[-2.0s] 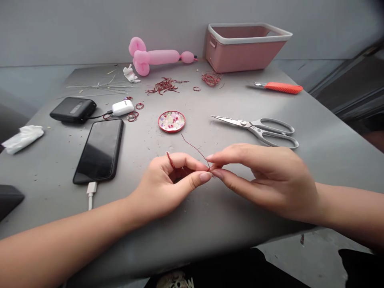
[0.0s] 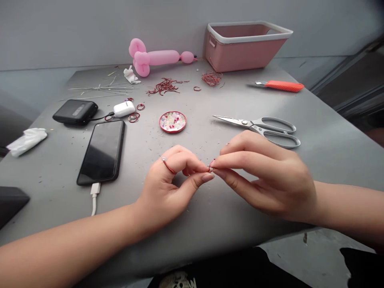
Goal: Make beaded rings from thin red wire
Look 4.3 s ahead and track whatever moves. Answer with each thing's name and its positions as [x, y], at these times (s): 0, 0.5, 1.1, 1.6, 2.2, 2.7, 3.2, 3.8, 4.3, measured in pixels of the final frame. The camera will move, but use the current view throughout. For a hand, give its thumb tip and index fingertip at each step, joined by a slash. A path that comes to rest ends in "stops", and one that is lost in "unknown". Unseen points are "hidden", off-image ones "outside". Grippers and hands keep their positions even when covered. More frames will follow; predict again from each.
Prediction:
red wire ring with bead: [211, 169] [212, 175] [209, 169] [210, 171] [207, 179] [211, 172] [209, 168] [215, 179] [214, 176]
left hand: [210, 174]/[207, 180] [208, 177]/[206, 185] [200, 167]/[203, 173] [200, 168]/[200, 175] [201, 175]/[206, 181] [209, 170]/[207, 177] [211, 172]/[208, 173] [209, 176]/[208, 182] [206, 174]/[211, 183]
right hand: [223, 167]/[211, 177] [223, 178]/[210, 192] [210, 173]/[210, 177] [215, 173]/[215, 181] [217, 183]/[211, 189] [219, 172]/[215, 174] [218, 169]/[213, 174] [215, 175]/[217, 184] [210, 170]/[219, 181]

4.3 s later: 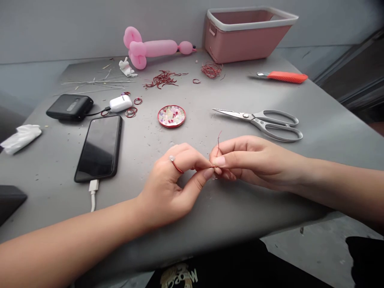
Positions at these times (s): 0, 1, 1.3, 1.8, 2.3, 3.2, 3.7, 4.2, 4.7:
red wire ring with bead: [215, 171] [211, 164] [209, 165] [213, 171] [215, 172] [217, 180] [213, 177] [210, 172] [215, 176]
left hand: [206, 169]/[211, 178] [204, 167]/[205, 174] [206, 169]/[206, 175] [203, 169]/[205, 178] [205, 171]/[207, 178] [208, 179]/[209, 192] [207, 175]/[205, 188] [204, 171]/[205, 182] [207, 176]/[205, 188]
right hand: [210, 165]/[219, 176] [223, 159]/[212, 164] [218, 162]/[214, 167] [211, 167]/[216, 177] [218, 169]/[217, 172] [224, 179]/[215, 189] [218, 177]/[220, 185] [210, 160]/[216, 171] [206, 166]/[216, 178]

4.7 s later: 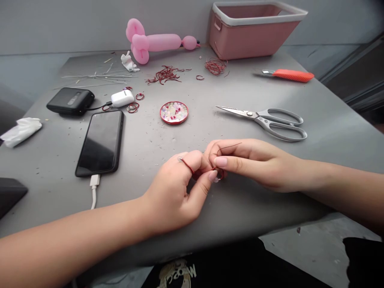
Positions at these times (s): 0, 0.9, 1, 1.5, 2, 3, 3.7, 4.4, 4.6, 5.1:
red wire ring with bead: [218, 174] [220, 172] [221, 173] [222, 173] [218, 170] [211, 160] [213, 172] [215, 171] [216, 173] [215, 168]
left hand: [210, 173]/[208, 185] [208, 173]/[211, 184] [209, 173]/[212, 185] [211, 173]/[215, 185] [208, 169]/[209, 182] [205, 163]/[204, 175] [206, 168]/[205, 179] [207, 168]/[207, 179] [207, 169]/[208, 181] [207, 166]/[211, 180]
right hand: [210, 163]/[219, 176] [229, 148]/[216, 161] [216, 162]/[217, 164] [223, 155]/[234, 161] [221, 136]/[229, 146] [217, 161]/[209, 164] [219, 165]/[220, 175] [220, 172]/[220, 174] [219, 171]/[223, 175] [220, 163]/[217, 172]

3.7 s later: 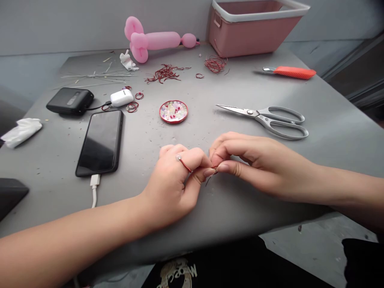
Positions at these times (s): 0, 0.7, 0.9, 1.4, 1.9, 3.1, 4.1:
left hand: [205, 167]/[205, 178] [207, 167]/[206, 178] [207, 168]/[207, 180] [207, 165]/[210, 179] [206, 169]/[204, 181] [206, 172]/[207, 181] [209, 168]/[214, 179]

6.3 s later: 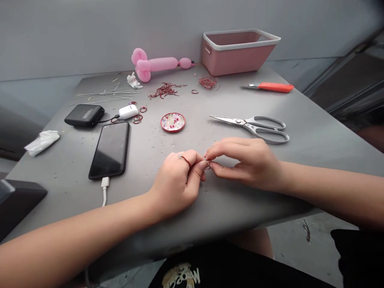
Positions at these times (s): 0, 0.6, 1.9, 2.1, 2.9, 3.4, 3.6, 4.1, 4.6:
red wire ring with bead: [208, 166] [207, 159] [211, 166] [210, 165] [210, 164] [207, 157] [208, 152] [209, 150] [207, 141]
left hand: [204, 163]/[205, 175] [201, 160]/[202, 169] [205, 164]/[206, 176] [204, 164]/[206, 174] [203, 162]/[203, 172] [206, 160]/[203, 168] [190, 150]/[185, 152] [125, 140]/[110, 129] [125, 137]/[114, 130]
right hand: [212, 164]/[210, 167] [211, 147]/[211, 160] [209, 140]/[217, 162] [212, 141]/[215, 155] [225, 113]/[222, 126] [211, 158]/[211, 157] [214, 152]/[213, 151] [214, 151]/[213, 150] [211, 141]/[209, 131]

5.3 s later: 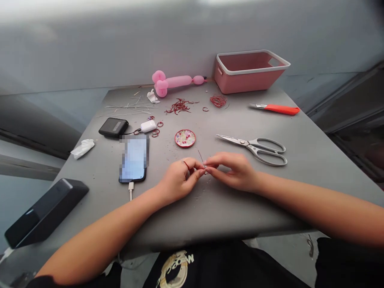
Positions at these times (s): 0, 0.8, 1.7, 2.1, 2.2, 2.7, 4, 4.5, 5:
right hand: [208, 170]/[203, 167] [207, 168]/[201, 169] [206, 160]/[201, 164] [206, 165]/[204, 171] [205, 166]/[205, 172] [203, 169]/[202, 171] [202, 171]/[209, 178] [204, 164]/[205, 171] [207, 167]/[200, 171]

